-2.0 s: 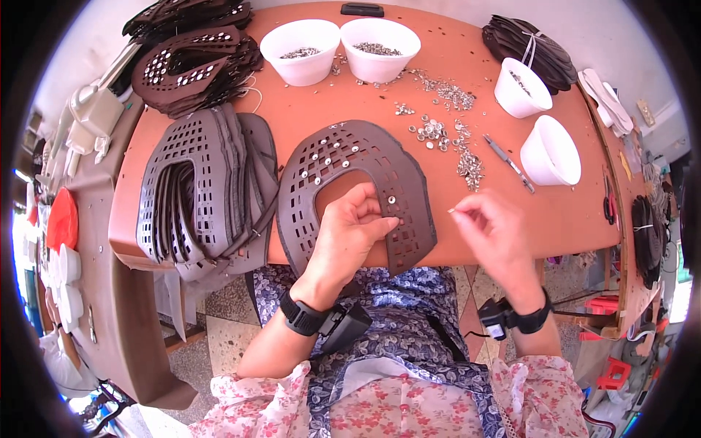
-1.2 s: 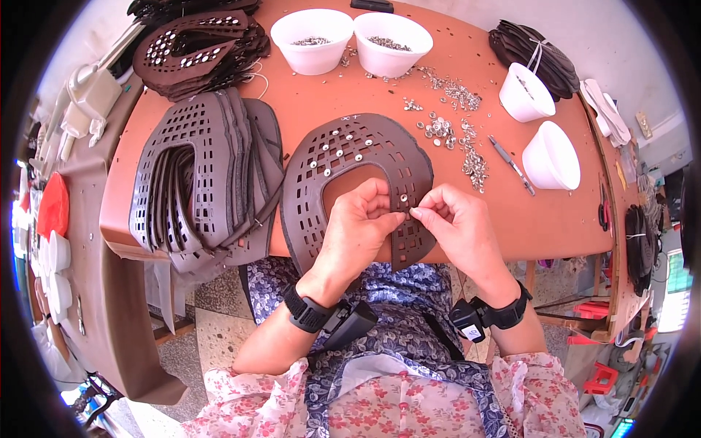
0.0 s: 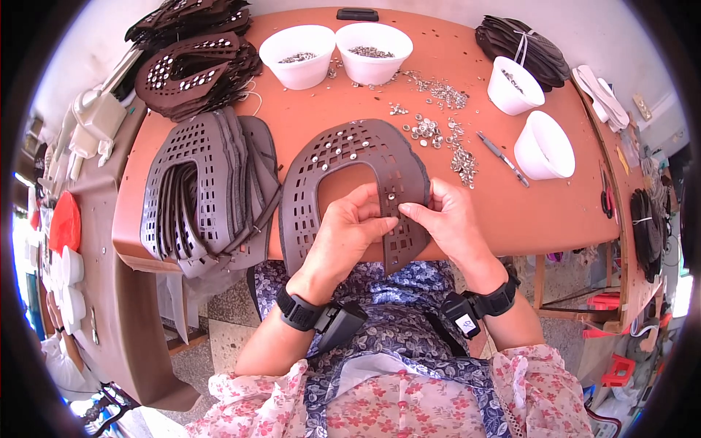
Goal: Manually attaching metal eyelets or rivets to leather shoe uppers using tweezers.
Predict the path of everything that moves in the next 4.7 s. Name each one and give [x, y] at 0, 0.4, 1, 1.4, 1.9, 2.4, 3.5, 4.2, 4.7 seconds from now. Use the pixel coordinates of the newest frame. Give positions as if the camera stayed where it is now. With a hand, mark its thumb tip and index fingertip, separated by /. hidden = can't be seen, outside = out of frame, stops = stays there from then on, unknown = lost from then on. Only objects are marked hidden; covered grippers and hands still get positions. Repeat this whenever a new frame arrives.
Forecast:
small silver rivet: hidden hidden hidden hidden hidden hidden [480, 193] [398, 218] [393, 217]
right hand: [404, 205]/[407, 200] [477, 175]/[477, 171] [476, 164]/[476, 162] [477, 163]/[479, 163] [475, 155]/[474, 152] [477, 163]/[476, 160] [487, 196]/[490, 195] [407, 225]/[413, 220] [400, 219]/[408, 219]

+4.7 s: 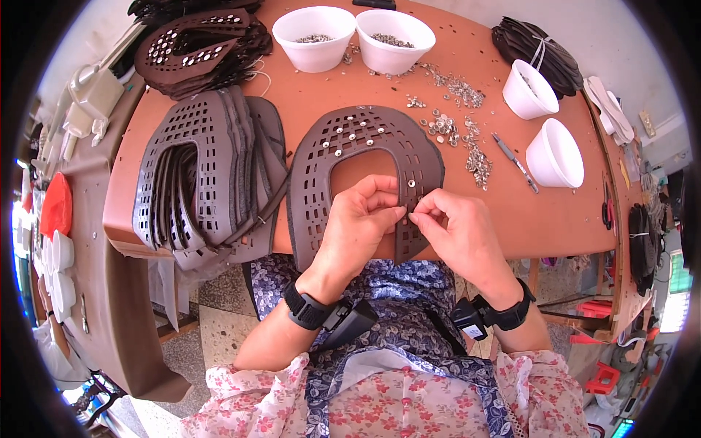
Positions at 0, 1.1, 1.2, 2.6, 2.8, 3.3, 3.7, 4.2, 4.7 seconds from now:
small silver rivet: hidden [419, 200] [419, 200] [409, 190] [409, 190] [409, 187] [413, 187] stops
small silver rivet: hidden hidden hidden hidden hidden hidden [457, 204] [425, 220] [420, 218]
right hand: [417, 218]/[425, 217] [416, 211]/[417, 194] [415, 212]/[417, 194] [482, 178]/[481, 174] [475, 178]/[476, 173] [473, 183]/[476, 180] [464, 208]/[468, 205] [432, 224]/[440, 219] [426, 223]/[434, 218]

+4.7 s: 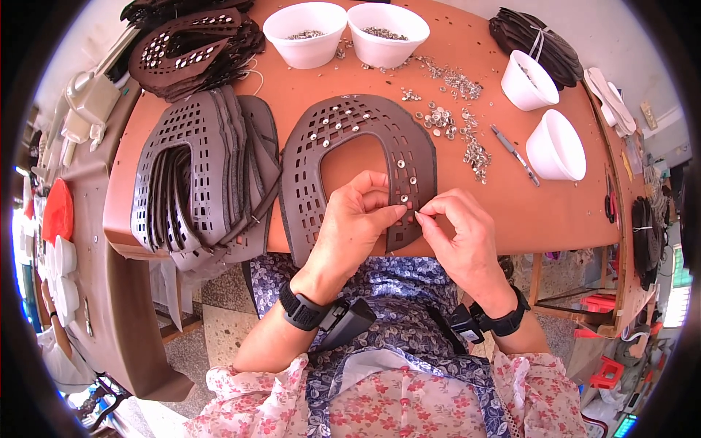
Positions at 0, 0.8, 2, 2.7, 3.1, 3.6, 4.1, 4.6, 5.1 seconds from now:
right hand: [423, 219]/[430, 214] [418, 210]/[425, 214] [473, 223]/[478, 212] unknown

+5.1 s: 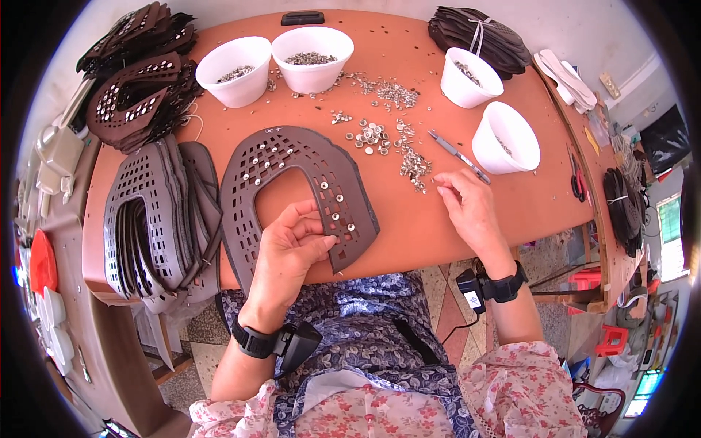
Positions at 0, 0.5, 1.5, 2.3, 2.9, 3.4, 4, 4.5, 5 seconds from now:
small silver rivet: hidden hidden [443, 196] [452, 195] [355, 245] [352, 243] stops
left hand: [332, 240]/[330, 203] [333, 239]/[329, 204] [333, 239]/[329, 203] [335, 236]/[330, 198] [338, 235]/[333, 199] [338, 234]/[333, 201] [339, 232]/[335, 201] [339, 233]/[333, 201] [344, 242]/[340, 216]
right hand: [444, 188]/[442, 181] [440, 181]/[439, 177] [450, 197]/[452, 194] [457, 199]/[461, 198] [365, 250]/[367, 244] [362, 245]/[366, 240] [361, 238]/[368, 214] [353, 233]/[359, 199] [354, 239]/[353, 229]

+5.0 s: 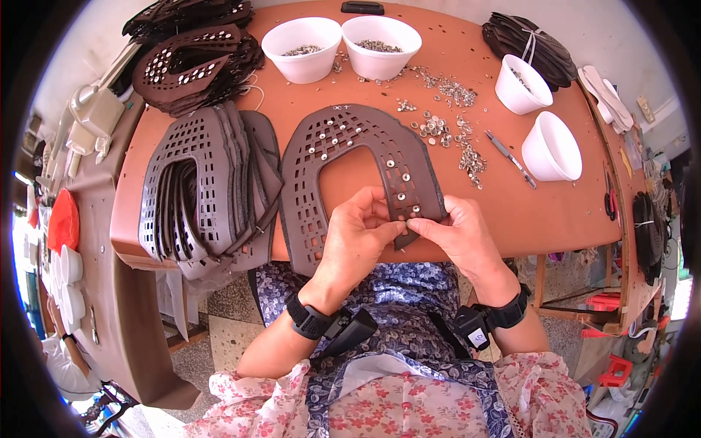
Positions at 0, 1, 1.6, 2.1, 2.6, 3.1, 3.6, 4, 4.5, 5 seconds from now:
brown perforated leather shoe upper: [360, 137] [359, 138] [361, 136] [365, 137] [365, 143] [363, 147] [368, 148] [369, 147] [363, 155] [356, 156]
small silver rivet: [405, 177] [410, 178] [410, 173] [409, 177] [407, 181] [406, 184] [405, 184] [408, 187] [410, 198] [414, 196]
small silver rivet: [401, 196] [405, 197] [405, 192] [403, 194] [402, 195] [400, 198] [397, 200] [401, 201] [404, 211] [409, 210]
left hand: [402, 226]/[400, 199] [405, 230]/[405, 208] [406, 223]/[404, 195] [404, 220]/[400, 185] [401, 214]/[393, 181] [394, 191]/[393, 176] [392, 191]/[391, 176] [391, 200]/[375, 170] [379, 215]/[367, 184] [284, 232]/[269, 210]
right hand: [411, 223]/[410, 214] [416, 227]/[412, 212] [424, 220]/[422, 213] [423, 219]/[422, 213] [424, 213]/[425, 190] [420, 215]/[421, 191] [420, 215]/[422, 192] [477, 196]/[480, 185] [478, 166]/[479, 161] [484, 175]/[486, 174]

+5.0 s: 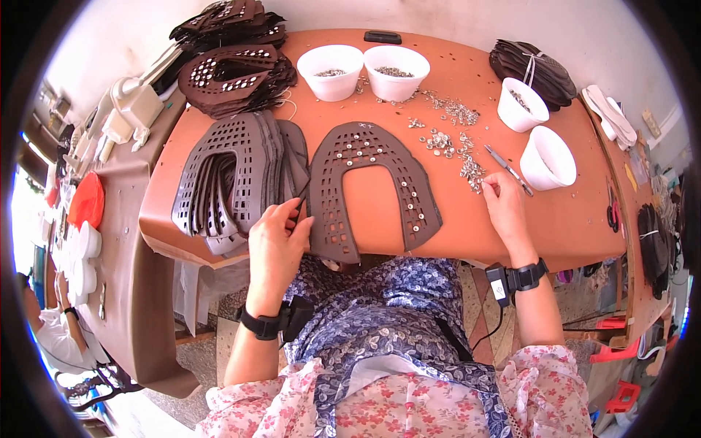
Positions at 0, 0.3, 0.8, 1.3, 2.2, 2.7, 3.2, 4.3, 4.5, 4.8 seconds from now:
brown perforated leather shoe upper: [368, 155] [368, 155] [378, 152] [369, 139] [374, 140] [373, 145] [374, 144] [367, 146] stops
small silver rivet: [414, 194] [414, 194] [429, 189] [419, 181] [425, 183] hidden hidden hidden hidden hidden
small silver rivet: [411, 207] [411, 207] [429, 204] [422, 196] [427, 198] hidden hidden hidden hidden hidden
small silver rivet: [422, 216] [422, 216] [439, 211] [436, 205] [439, 207] stops
small silver rivet: [416, 229] [416, 229] [433, 223] [432, 218] [435, 219] [437, 220] [440, 220] hidden hidden hidden
small silver rivet: [482, 182] [478, 194] [484, 194] [481, 201] [485, 196] [375, 195] [364, 194] stops
left hand: [307, 221]/[296, 202] [332, 209]/[312, 178] [343, 197]/[327, 163] [344, 208]/[332, 164] [346, 210]/[332, 163] [350, 205]/[350, 178] stops
right hand: [486, 185]/[488, 185] [482, 196]/[486, 196] [487, 197]/[489, 196] [487, 203]/[490, 200] [490, 198]/[491, 196] [378, 196]/[380, 196] [367, 196]/[368, 194] [366, 195]/[367, 196] [365, 195]/[367, 198] [363, 193]/[370, 183]

